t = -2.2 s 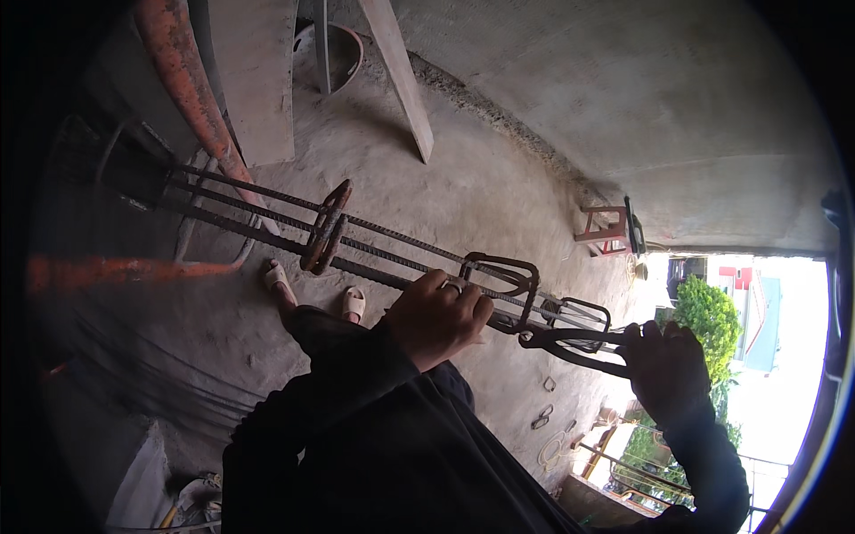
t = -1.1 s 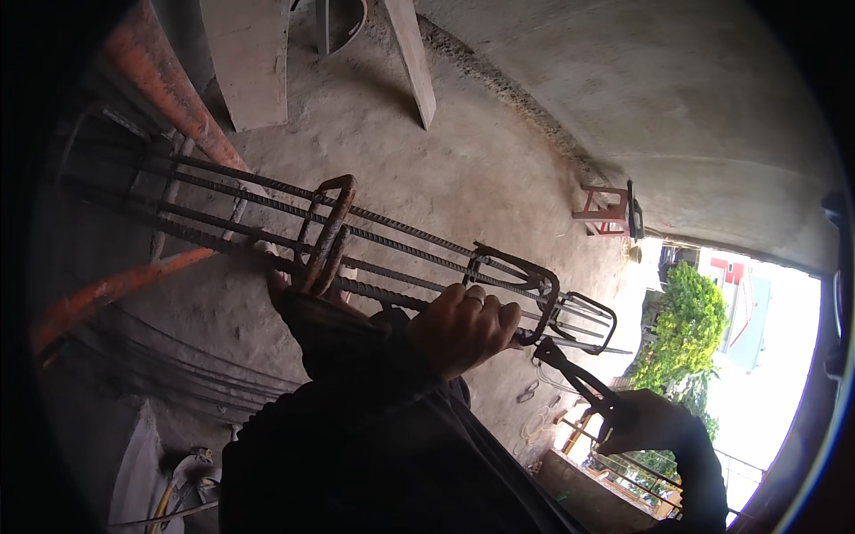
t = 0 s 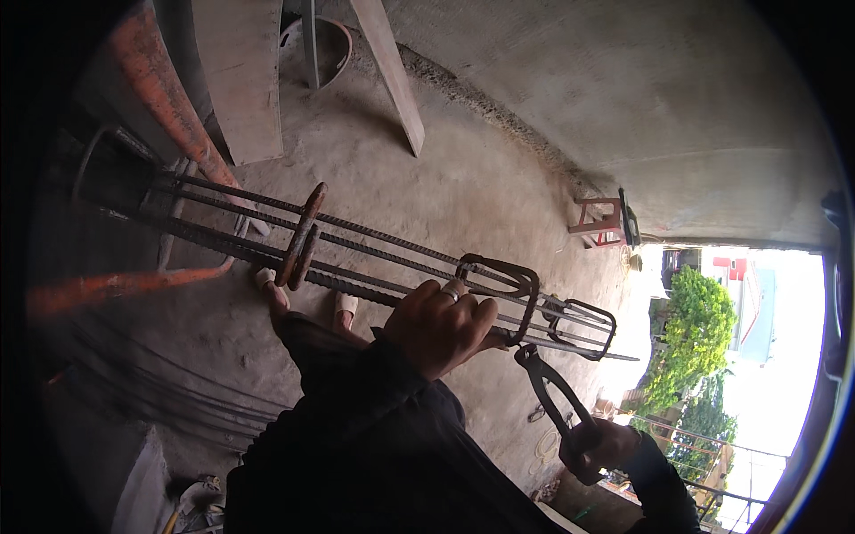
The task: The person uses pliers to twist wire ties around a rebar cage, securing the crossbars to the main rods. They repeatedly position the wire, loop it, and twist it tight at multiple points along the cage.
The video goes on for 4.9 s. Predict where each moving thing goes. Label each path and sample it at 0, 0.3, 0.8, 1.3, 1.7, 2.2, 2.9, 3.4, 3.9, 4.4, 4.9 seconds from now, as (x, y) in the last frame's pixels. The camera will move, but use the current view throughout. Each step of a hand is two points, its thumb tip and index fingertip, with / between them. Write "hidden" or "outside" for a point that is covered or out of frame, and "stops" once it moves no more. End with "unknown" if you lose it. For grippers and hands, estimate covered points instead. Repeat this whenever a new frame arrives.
long-handled steel tying pliers: (553, 392) (556, 390) (588, 331) (581, 307) (559, 394) (539, 402) (504, 387) (497, 389) (497, 404) (483, 382) (478, 397)
left hand: (498, 344)/(468, 317) (501, 343)/(467, 317) (493, 340)/(472, 318) (496, 336)/(475, 314) (483, 318)/(467, 327) (486, 341)/(461, 322) (452, 311)/(447, 313) (449, 316)/(443, 309) (446, 311)/(436, 305) (444, 336)/(473, 310) (354, 418)/(355, 403)
right hand: (577, 468)/(565, 459) (586, 460)/(596, 403) (649, 306)/(650, 295) (632, 261)/(639, 259) (579, 449)/(590, 449) (546, 480)/(554, 443) (517, 452)/(516, 439) (508, 447)/(524, 404) (506, 451)/(491, 472) (488, 436)/(492, 403) (475, 440)/(457, 449)

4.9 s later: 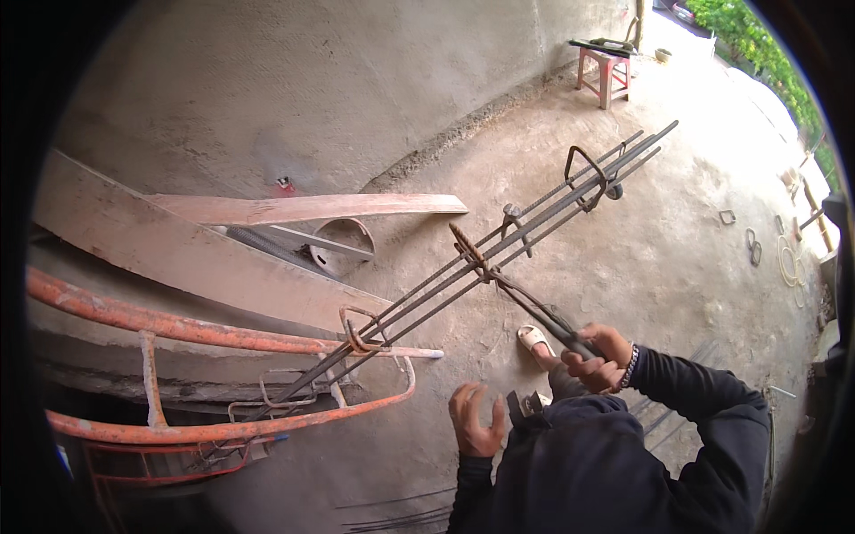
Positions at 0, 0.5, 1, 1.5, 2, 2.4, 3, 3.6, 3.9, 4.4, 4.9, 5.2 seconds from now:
long-handled steel tying pliers: (541, 314) (504, 387) (509, 389) (519, 396) (599, 321) (620, 310) (635, 308) (596, 381) (548, 420) (473, 447) (388, 486) (334, 524)
thin tie wire: hidden hidden hidden hidden hidden hidden hidden (563, 376) (513, 404) (455, 424) (352, 474) hidden
left hand: (498, 400)/(484, 388) (483, 390)/(504, 370) (486, 394)/(493, 387) (508, 399)/(510, 394) (595, 333)/(591, 321) (634, 306)/(617, 302) (640, 305)/(623, 314) (579, 396)/(573, 383) (514, 429)/(520, 416) (457, 447)/(452, 430) (383, 489)/(375, 493) (316, 511)/(333, 524)
right hand: (577, 345)/(570, 364) (536, 415)/(536, 411) (538, 415)/(550, 411) (551, 427)/(558, 427) (636, 342)/(629, 343) (647, 324)/(638, 308) (660, 301)/(649, 293) (616, 371)/(614, 369) (542, 396)/(540, 384) (469, 414)/(467, 416) (354, 469)/(349, 471) (308, 487)/(305, 488)

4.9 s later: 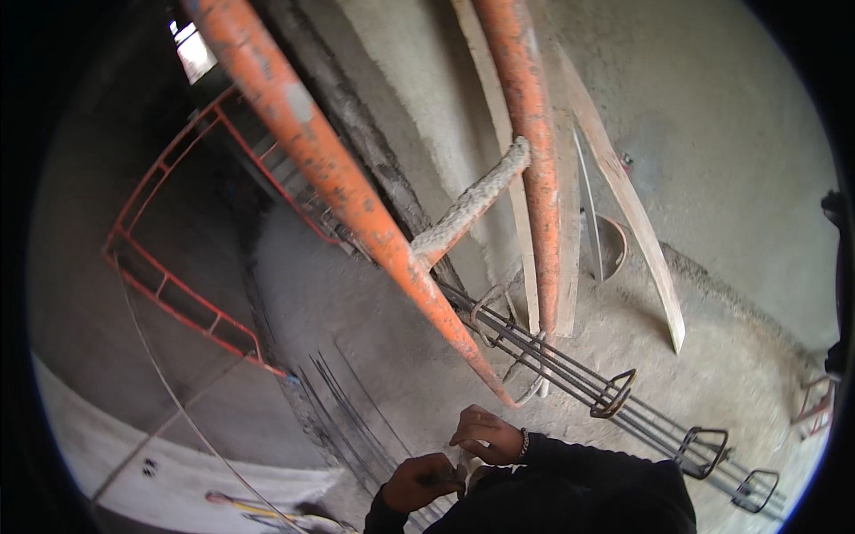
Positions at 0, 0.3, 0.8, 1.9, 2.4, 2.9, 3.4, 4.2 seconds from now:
long-handled steel tying pliers: (454, 478) (374, 442) (383, 330) (427, 274) (437, 299) stops
left hand: (458, 486)/(447, 479) (387, 431)/(375, 443) (392, 324)/(393, 323) (435, 272)/(434, 269) (447, 292)/(425, 261) (475, 434)/(484, 418) (628, 407)/(588, 393) (625, 385)/(593, 379)
right hand: (460, 447)/(456, 444) (407, 406)/(403, 403) (484, 406)/(484, 401) (472, 433)/(475, 424) (473, 439)/(473, 432) (512, 453)/(511, 447) outside outside

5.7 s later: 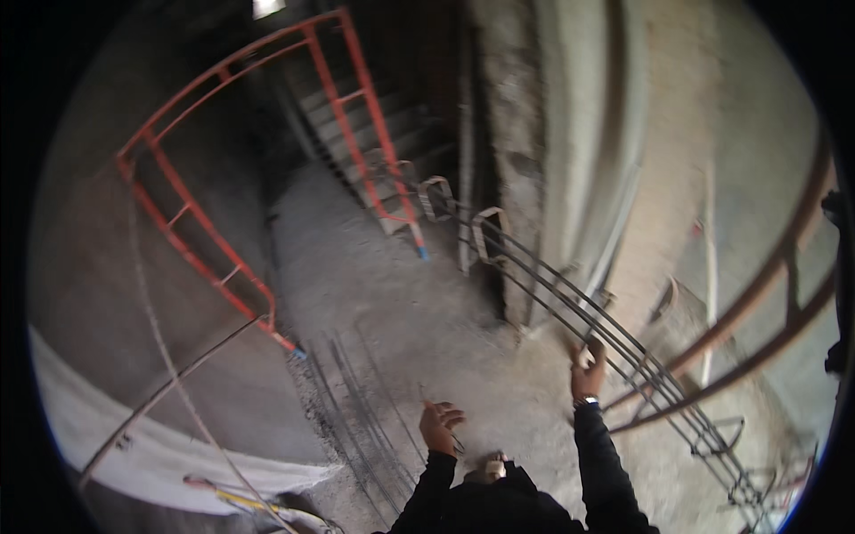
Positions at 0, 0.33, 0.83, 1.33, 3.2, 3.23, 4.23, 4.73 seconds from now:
long-handled steel tying pliers: (590, 336) (594, 322) (611, 337) (665, 489) (706, 504) (706, 505) outside (733, 531)
thin tie wire: (427, 399) (433, 373) (447, 338) hidden hidden hidden hidden hidden
left hand: (423, 402)/(443, 407) (435, 381)/(449, 393) (495, 371)/(484, 366) (591, 517)/(596, 511) (681, 436)/(676, 421) (682, 437)/(676, 422) (688, 436)/(678, 428) (682, 430)/(672, 428)
right hand: (576, 345)/(590, 339) (593, 330)/(595, 336) (634, 374)/(641, 345) (638, 507)/(652, 484) (683, 513)/(685, 498) (683, 515)/(686, 499) outside/(700, 529) outside/(717, 527)

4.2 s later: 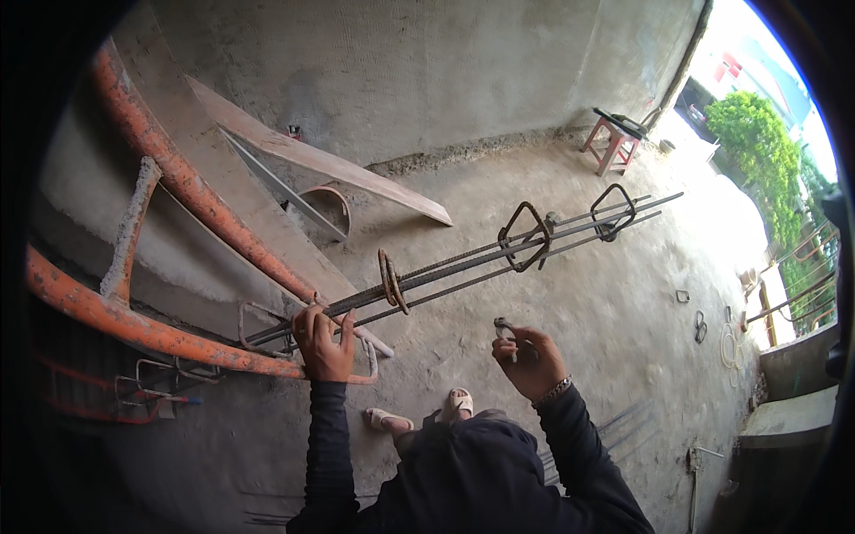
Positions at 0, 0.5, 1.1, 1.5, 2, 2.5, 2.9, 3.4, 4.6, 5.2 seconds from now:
long-handled steel tying pliers: (517, 346) (525, 298) (510, 328) (506, 356) (494, 303) (433, 303) (458, 315) (450, 290) (444, 270) (426, 280)
thin tie wire: hidden hidden hidden hidden (325, 243) (332, 247) (348, 249) (344, 251) (351, 256) (356, 256)
left hand: (350, 315)/(330, 326) (343, 316)/(329, 330) (369, 295)/(347, 296) (395, 269)/(363, 285) (352, 245)/(347, 273) (376, 264)/(350, 275) (389, 289)/(353, 283) (386, 292)/(346, 287) (393, 294)/(351, 283) (393, 295)/(352, 281)
right hand: (518, 328)/(507, 321) (521, 321)/(516, 302) (505, 360)/(508, 332) (503, 377)/(505, 358) (485, 348)/(488, 310) (433, 343)/(431, 312) (457, 360)/(455, 329) (430, 322)/(442, 308) (429, 303)/(440, 299) (423, 320)/(434, 309)

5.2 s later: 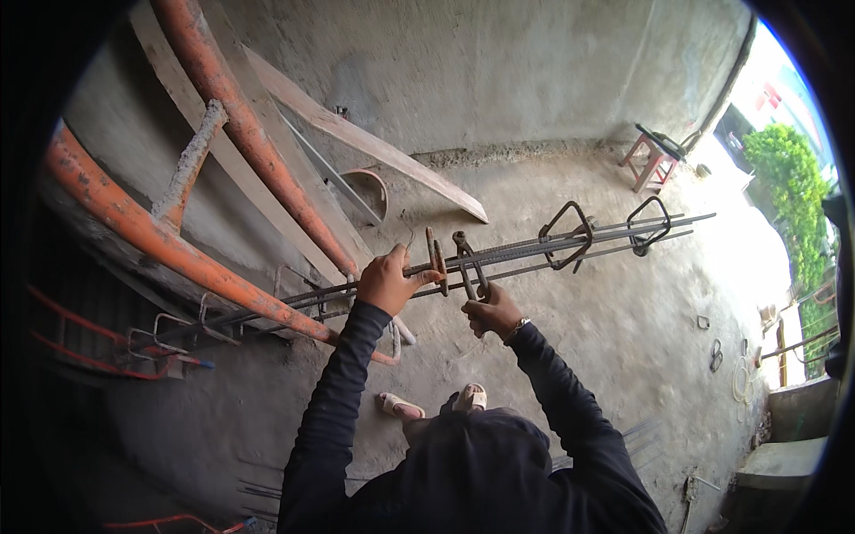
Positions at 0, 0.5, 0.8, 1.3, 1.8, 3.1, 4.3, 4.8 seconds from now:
long-handled steel tying pliers: (472, 271) (460, 277) (455, 279) (556, 326) (649, 255) (561, 380) (679, 218) (676, 230)
thin tie wire: (409, 238) (407, 239) (409, 238) (406, 238) (387, 234) (387, 272) (536, 276) (577, 297)
left hand: (442, 280)/(400, 262) (443, 279)/(402, 260) (441, 278)/(399, 264) (445, 279)/(400, 272) (428, 274)/(388, 266) (398, 280)/(388, 282) (541, 257)/(529, 253) (565, 266)/(555, 265)
right hand: (464, 309)/(475, 300) (463, 306)/(473, 294) (457, 315)/(467, 306) (530, 344)/(540, 337) (628, 250)/(625, 247) (556, 369)/(551, 371) (681, 221)/(682, 212) (680, 227)/(679, 223)

